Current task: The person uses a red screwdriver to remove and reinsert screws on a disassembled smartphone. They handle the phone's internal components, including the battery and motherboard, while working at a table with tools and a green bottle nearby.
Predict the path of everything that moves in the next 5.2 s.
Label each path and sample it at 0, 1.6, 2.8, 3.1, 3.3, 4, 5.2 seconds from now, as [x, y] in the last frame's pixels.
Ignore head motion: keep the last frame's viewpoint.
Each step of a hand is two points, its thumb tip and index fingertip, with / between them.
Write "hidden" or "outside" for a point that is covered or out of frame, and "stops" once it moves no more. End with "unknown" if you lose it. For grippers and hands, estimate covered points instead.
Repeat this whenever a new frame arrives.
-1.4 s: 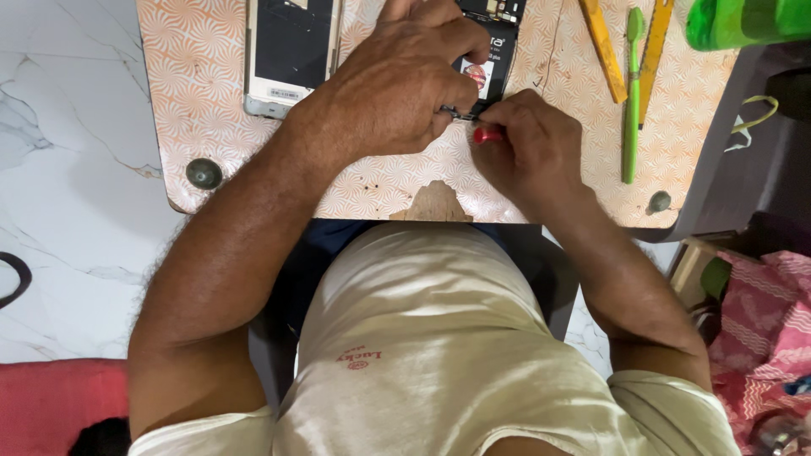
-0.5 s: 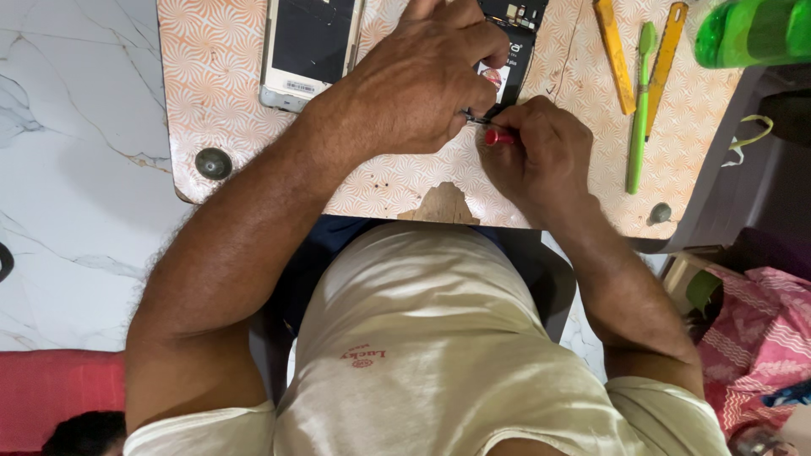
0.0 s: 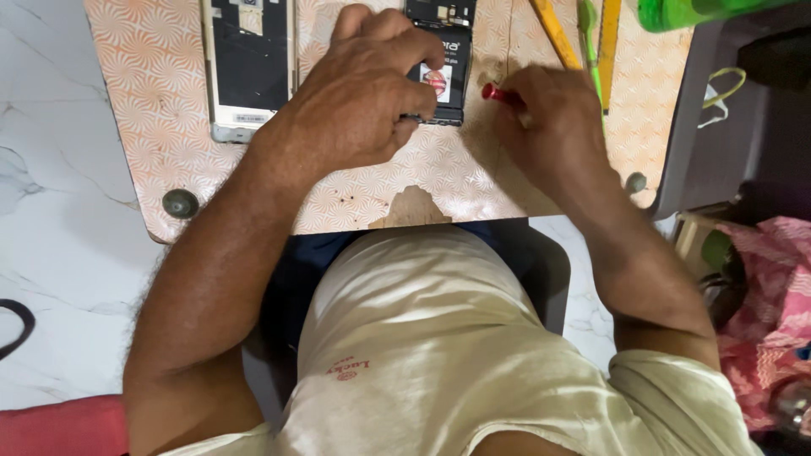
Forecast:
red screwdriver: [502, 95] hidden [504, 19] stops
left hand: [417, 123]/[428, 119] [417, 126]/[422, 124] [419, 129]/[423, 120] [420, 128]/[420, 122] [421, 128]/[422, 122] [418, 128]/[423, 124] [412, 104]/[422, 109]

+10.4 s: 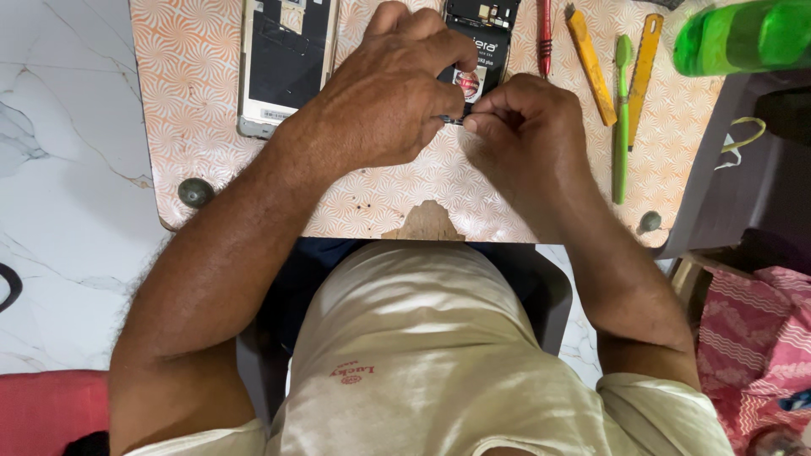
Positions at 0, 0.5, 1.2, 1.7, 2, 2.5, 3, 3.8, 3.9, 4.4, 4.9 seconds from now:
red screwdriver: [545, 38] [545, 38] [545, 38] [545, 38] [545, 38] [545, 38] [590, 53] [539, 85] [541, 86] [534, 89] [521, 91]
left hand: [448, 123]/[453, 120] [448, 126]/[452, 120] [448, 122]/[451, 120] [447, 124]/[449, 119] [448, 126]/[451, 119] [446, 121]/[457, 119] [445, 117]/[450, 124] [464, 218]/[462, 137] stops
right hand: [469, 126]/[483, 124] [468, 124]/[482, 126] [468, 126]/[483, 127] [473, 121]/[478, 119] [474, 117]/[483, 113] [576, 27]/outside [587, 61]/[592, 51] [518, 100]/[580, 40] [517, 101]/[583, 42] [513, 105]/[579, 46] [500, 109]/[560, 50]

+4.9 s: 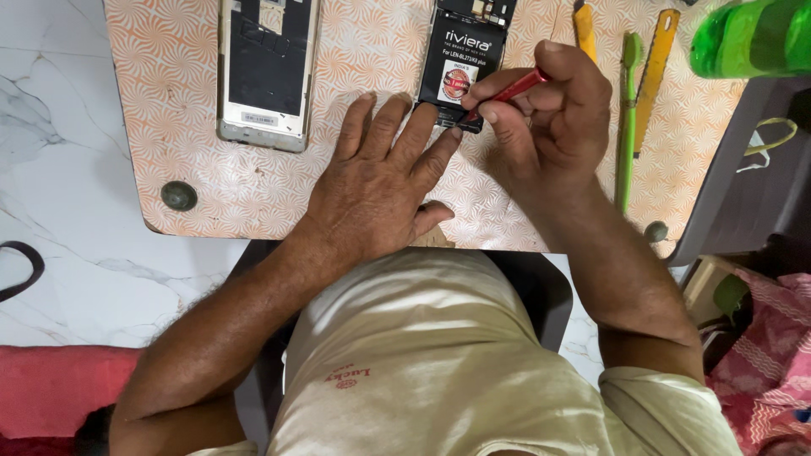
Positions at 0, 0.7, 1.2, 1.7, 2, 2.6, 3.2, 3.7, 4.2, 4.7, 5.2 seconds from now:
red screwdriver: [507, 92] [506, 90] [505, 89] [501, 100] [489, 119] [469, 132] [470, 128] [486, 127] [468, 130] [478, 125] [475, 128]
left hand: [452, 221]/[449, 134] [452, 220]/[449, 133] [452, 220]/[447, 133] [450, 219]/[446, 133] [449, 219]/[444, 135] [445, 219]/[435, 136] stops
right hand: [486, 110]/[547, 49] [483, 111]/[541, 48] [483, 108]/[541, 47] [469, 117]/[521, 63] [453, 132]/[501, 89] [463, 144]/[476, 114] [478, 130]/[482, 115] [467, 140]/[476, 107] [473, 140]/[473, 114] [472, 131]/[484, 103] [480, 136]/[486, 106]

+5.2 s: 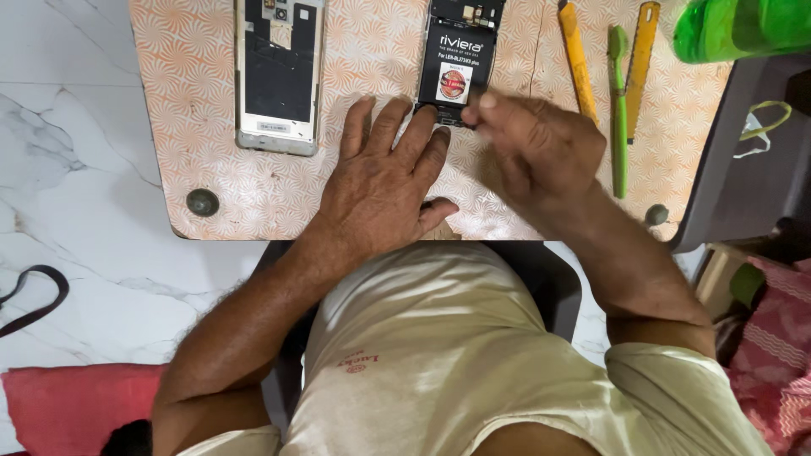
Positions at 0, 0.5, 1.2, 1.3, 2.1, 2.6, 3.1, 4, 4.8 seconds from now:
red screwdriver: [474, 119] [485, 117] [493, 116] [483, 118] [472, 125] [475, 117] [486, 114] [475, 115] [497, 119]
right hand: [480, 127]/[483, 96] [472, 127]/[489, 85] [471, 124]/[489, 87] [476, 118]/[489, 84] [466, 134]/[469, 100] [470, 120]/[480, 95] [481, 121]/[485, 93] [465, 118]/[476, 96] [500, 106]/[502, 94]

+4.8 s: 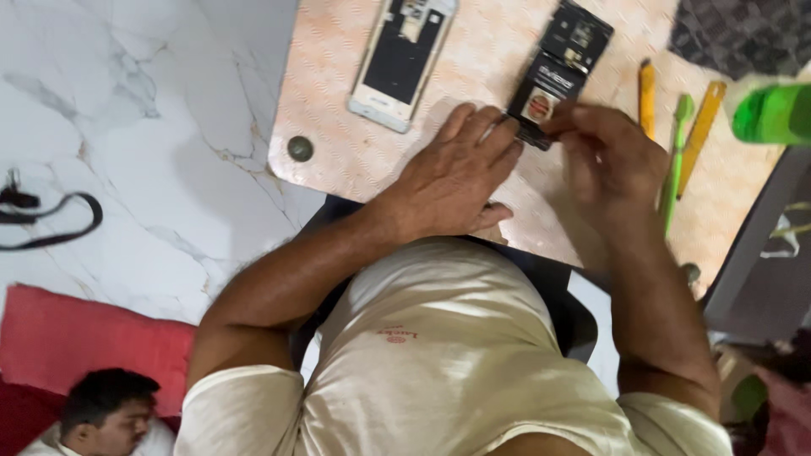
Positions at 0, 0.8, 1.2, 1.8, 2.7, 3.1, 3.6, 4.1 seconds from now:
red screwdriver: [565, 134] [510, 68] [429, 39] [436, 39] [559, 64] [524, 71] [521, 71] [545, 67]
left hand: [507, 217]/[511, 142] [509, 220]/[510, 161] [510, 230]/[479, 216] [510, 229]/[479, 215] [489, 154]/[478, 156] [503, 189]/[493, 182] [501, 188]/[491, 183] [488, 150]/[484, 146]
right hand: [567, 125]/[576, 113] [508, 65]/[529, 39] [417, 43]/[429, 17] [426, 41]/[438, 16] [554, 59]/[581, 39] [513, 71]/[534, 48] [510, 70]/[529, 49] [538, 68]/[562, 49]

